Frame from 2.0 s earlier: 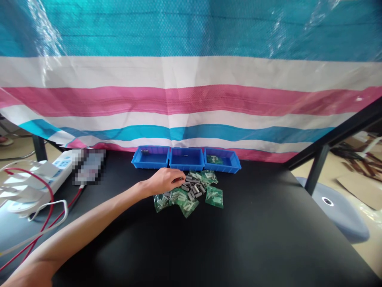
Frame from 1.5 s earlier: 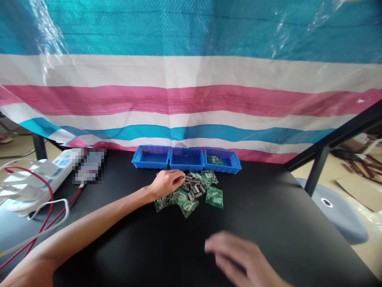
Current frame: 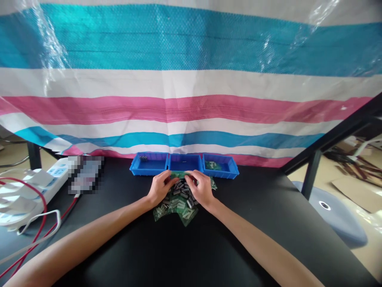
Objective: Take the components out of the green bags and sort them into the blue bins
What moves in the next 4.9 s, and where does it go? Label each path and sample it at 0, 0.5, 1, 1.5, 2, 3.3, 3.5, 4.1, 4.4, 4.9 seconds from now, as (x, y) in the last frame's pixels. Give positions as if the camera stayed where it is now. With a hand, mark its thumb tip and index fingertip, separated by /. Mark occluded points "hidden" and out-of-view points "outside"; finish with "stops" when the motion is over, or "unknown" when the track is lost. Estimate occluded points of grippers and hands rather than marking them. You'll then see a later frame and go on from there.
small green plastic bag: (178, 175) (179, 174) (180, 172) (180, 177) (181, 175) (181, 184) (180, 181) stops
left hand: (178, 178)/(170, 183) (178, 179)/(172, 184) (176, 175)/(173, 180) (176, 180)/(176, 179) (178, 179)/(175, 181) (176, 180)/(177, 180) (175, 179)/(176, 178) (180, 181)/(180, 182) (179, 181)/(178, 181) (181, 184)/(173, 186)
right hand: (188, 175)/(185, 175) (186, 178)/(185, 181) (187, 175)/(186, 177) (185, 179)/(187, 182) (187, 176)/(186, 175) (186, 182)/(186, 186) (184, 179)/(186, 185) (189, 177)/(188, 178) (188, 181)/(187, 183) (188, 178)/(188, 184)

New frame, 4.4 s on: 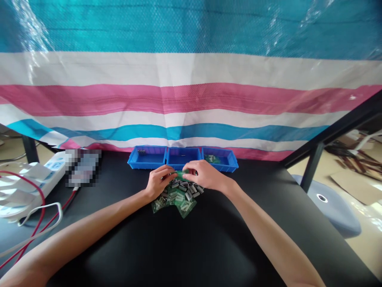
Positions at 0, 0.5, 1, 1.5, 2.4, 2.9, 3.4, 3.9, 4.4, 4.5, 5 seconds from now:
small green plastic bag: (181, 175) (180, 173) (188, 166) (211, 157) stops
left hand: (177, 174)/(176, 175) (179, 177)/(171, 180) (176, 175)/(172, 184) (175, 173)/(174, 183) (174, 173)/(174, 176) (174, 173)/(175, 177) (177, 173)/(178, 168) stops
right hand: (186, 174)/(185, 177) (185, 171)/(186, 177) (194, 166)/(197, 170) (213, 151)/(217, 156) (186, 184)/(186, 180) (187, 183)/(186, 182) (188, 170)/(186, 170) (185, 171)/(182, 172) stops

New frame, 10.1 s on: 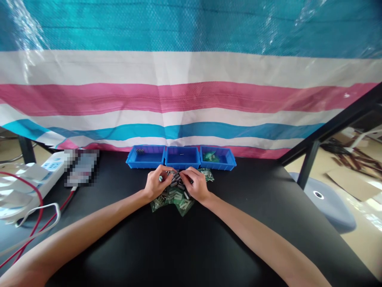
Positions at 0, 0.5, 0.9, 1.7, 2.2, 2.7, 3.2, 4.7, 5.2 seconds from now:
small metal cylindrical component: (177, 172) (178, 170) (176, 171) (178, 173) (178, 172) (160, 143) (145, 146) hidden hidden
left hand: (172, 175)/(172, 171) (171, 173)/(177, 166) (170, 171)/(172, 168) (175, 176)/(176, 171) (174, 176)/(176, 171) (157, 146)/(158, 143) (146, 147)/(146, 147) (166, 179)/(164, 178) (172, 180)/(170, 182)

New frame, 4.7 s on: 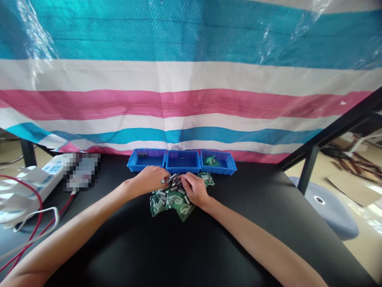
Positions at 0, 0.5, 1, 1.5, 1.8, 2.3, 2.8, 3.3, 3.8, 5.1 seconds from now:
small metal cylindrical component: hidden (175, 183) (180, 175) stops
left hand: (166, 183)/(165, 182) (172, 184)/(170, 186) (177, 174)/(178, 176) (175, 175)/(176, 176) (176, 176)/(176, 176) (176, 176)/(176, 177) (175, 176)/(177, 174) (173, 175)/(173, 172) stops

